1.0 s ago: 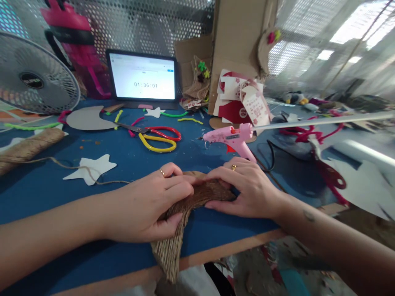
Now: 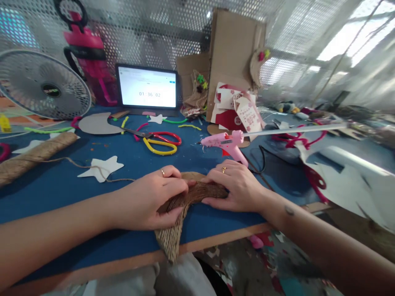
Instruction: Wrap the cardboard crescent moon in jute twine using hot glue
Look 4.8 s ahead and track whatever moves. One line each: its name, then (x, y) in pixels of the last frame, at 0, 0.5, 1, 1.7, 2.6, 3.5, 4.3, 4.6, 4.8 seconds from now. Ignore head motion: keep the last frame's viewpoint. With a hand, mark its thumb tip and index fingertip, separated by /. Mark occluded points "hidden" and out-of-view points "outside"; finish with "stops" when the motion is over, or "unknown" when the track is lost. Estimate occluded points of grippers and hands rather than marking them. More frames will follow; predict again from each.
twine-covered cardboard crescent moon: (190, 196) (187, 196) (183, 197) (178, 182) (173, 180) (177, 187) (175, 187) (176, 186) (178, 186)
pink hot glue gun: (228, 143) (228, 143) (228, 143) (228, 143) (228, 143) (240, 137) (236, 182) (233, 185) (232, 183)
jute twine strand: (105, 178) (98, 181) (93, 181) (85, 177) (88, 173) (88, 175) (83, 172) (86, 173) (89, 171)
left hand: (180, 206)/(184, 202) (179, 210)/(184, 201) (175, 209)/(167, 212) (172, 216)/(179, 177) (155, 181)/(156, 183) (153, 197)/(168, 196) (162, 191)/(154, 197) (160, 189)/(152, 194) (159, 183)/(156, 186)
right hand: (202, 200)/(205, 184) (202, 198)/(200, 186) (201, 201)/(191, 185) (197, 180)/(188, 166) (243, 169)/(241, 170) (235, 152)/(237, 160) (231, 200)/(246, 207) (229, 203)/(236, 205) (229, 202)/(243, 209)

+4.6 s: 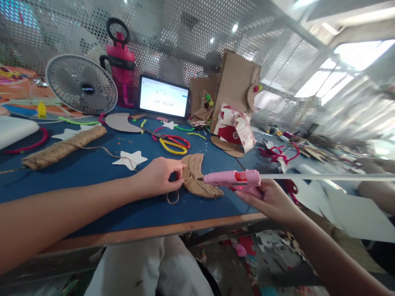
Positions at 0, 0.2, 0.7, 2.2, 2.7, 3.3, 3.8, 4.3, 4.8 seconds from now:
pink hot glue gun: (239, 179) (238, 178) (233, 179) (228, 175) (231, 175) (238, 179) (242, 182) (247, 183) (252, 185)
left hand: (182, 179)/(175, 183) (180, 175)/(176, 177) stops
right hand: (236, 192)/(239, 195) (236, 191)/(244, 198) (231, 191)/(246, 200) (227, 186)/(253, 195) (232, 188)/(260, 197) (239, 192)/(268, 203) (243, 194)/(275, 206) (248, 196)/(281, 207) (253, 198)/(286, 209)

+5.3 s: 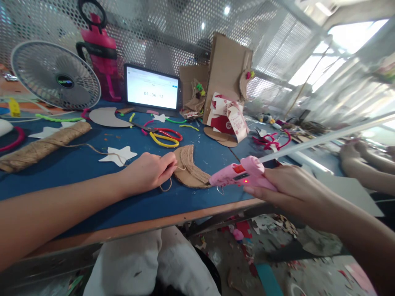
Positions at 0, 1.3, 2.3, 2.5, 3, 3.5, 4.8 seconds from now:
twine-covered cardboard crescent moon: (187, 169) (189, 169) (189, 170) (189, 169) (186, 166) (186, 170) (174, 176)
pink hot glue gun: (242, 173) (258, 150) (226, 140) stops
left hand: (175, 167)/(169, 169) (175, 167)/(171, 169) (174, 164)/(170, 166) (173, 164)/(173, 165) (174, 167)/(167, 170) (168, 170)/(163, 173) (156, 183)/(163, 182)
right hand: (245, 186)/(277, 194) (253, 165)/(261, 173) (230, 161)/(235, 160) (206, 171)/(200, 147) (198, 172)/(196, 151) (203, 181)/(201, 163) (189, 182)/(175, 173)

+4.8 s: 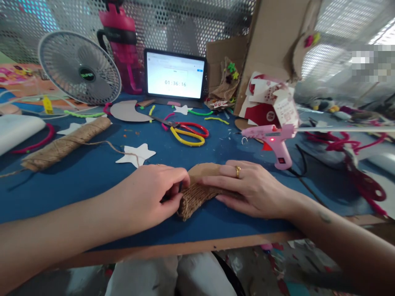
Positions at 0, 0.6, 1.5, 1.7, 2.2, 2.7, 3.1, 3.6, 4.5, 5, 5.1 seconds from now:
twine-covered cardboard crescent moon: (199, 185) (196, 185) (202, 184) (203, 183) (206, 181) (195, 183) (192, 184) (192, 185) (201, 172) (216, 93) (198, 40)
jute twine strand: (132, 155) (132, 155) (133, 155) (131, 155) (131, 154) (130, 154) (130, 155) (131, 155) (150, 183) hidden hidden
left hand: (176, 194)/(185, 193) (177, 198)/(170, 211) (185, 202)/(175, 210) (185, 203)/(176, 210) (186, 219)/(176, 210) (182, 216)/(174, 212) (182, 218)/(171, 215) (187, 224)/(171, 215) (201, 158)/(186, 161) (194, 100)/(194, 100) (182, 62)/(178, 62)
right hand: (219, 194)/(200, 181) (219, 194)/(198, 184) (222, 192)/(211, 180) (224, 191)/(217, 177) (222, 192)/(215, 176) (206, 200)/(191, 186) (206, 199)/(185, 191) (205, 197)/(183, 193) (223, 194)/(208, 188) (235, 141)/(218, 128) (230, 101)/(220, 90)

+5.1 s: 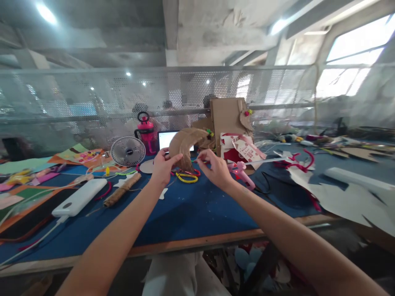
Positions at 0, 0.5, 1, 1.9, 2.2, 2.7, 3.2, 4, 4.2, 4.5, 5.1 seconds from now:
twine-covered cardboard crescent moon: (183, 142) (161, 144) (158, 146) (163, 148) (155, 146) (151, 144) (135, 148) (129, 152) (132, 152) (131, 151) (135, 153)
red and yellow handled scissors: (187, 175) (187, 175) (187, 175) (187, 175) (187, 175) (186, 177) (191, 168) (179, 180) (177, 179) (174, 179) (174, 178)
left hand: (179, 150)/(177, 148) (166, 151)/(167, 149) (168, 153)/(170, 153) (178, 158)/(176, 157) (168, 155)/(169, 154) (163, 153)/(163, 151) (150, 149)/(150, 149) (145, 148)/(146, 147) (148, 148)/(149, 148) (149, 150)/(150, 149) (152, 150)/(156, 150)
right hand: (199, 161)/(195, 157) (172, 163)/(170, 163) (180, 166)/(178, 166) (179, 166)/(177, 165) (182, 169)/(183, 166) (188, 175)/(190, 172) (188, 169)/(190, 168) (172, 168)/(176, 188) (170, 171)/(173, 189) (164, 178)/(174, 183) (165, 179)/(179, 177)

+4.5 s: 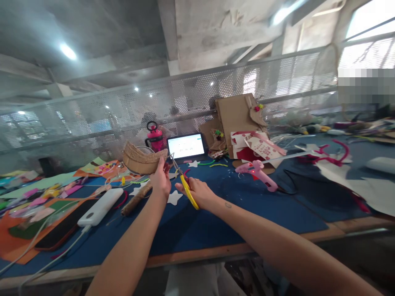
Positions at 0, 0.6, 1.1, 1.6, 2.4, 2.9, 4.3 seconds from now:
twine-covered cardboard crescent moon: (142, 160) (146, 161) (145, 164) (144, 164) (143, 166) (165, 158) (204, 218)
red and yellow handled scissors: (186, 185) (185, 184) (185, 182) (185, 181) (185, 178) (202, 172) (211, 176)
left hand: (159, 157)/(159, 157) (161, 157)/(165, 157) (162, 158)/(166, 159) (162, 159)/(165, 158) (159, 159)/(161, 158) (174, 159)/(176, 159) (204, 245)/(197, 199)
right hand: (175, 184)/(186, 189) (176, 185)/(191, 182) (181, 182)/(192, 177) (186, 184)/(191, 179) (187, 183)/(191, 180) (204, 174)/(207, 170) (226, 195)/(225, 200)

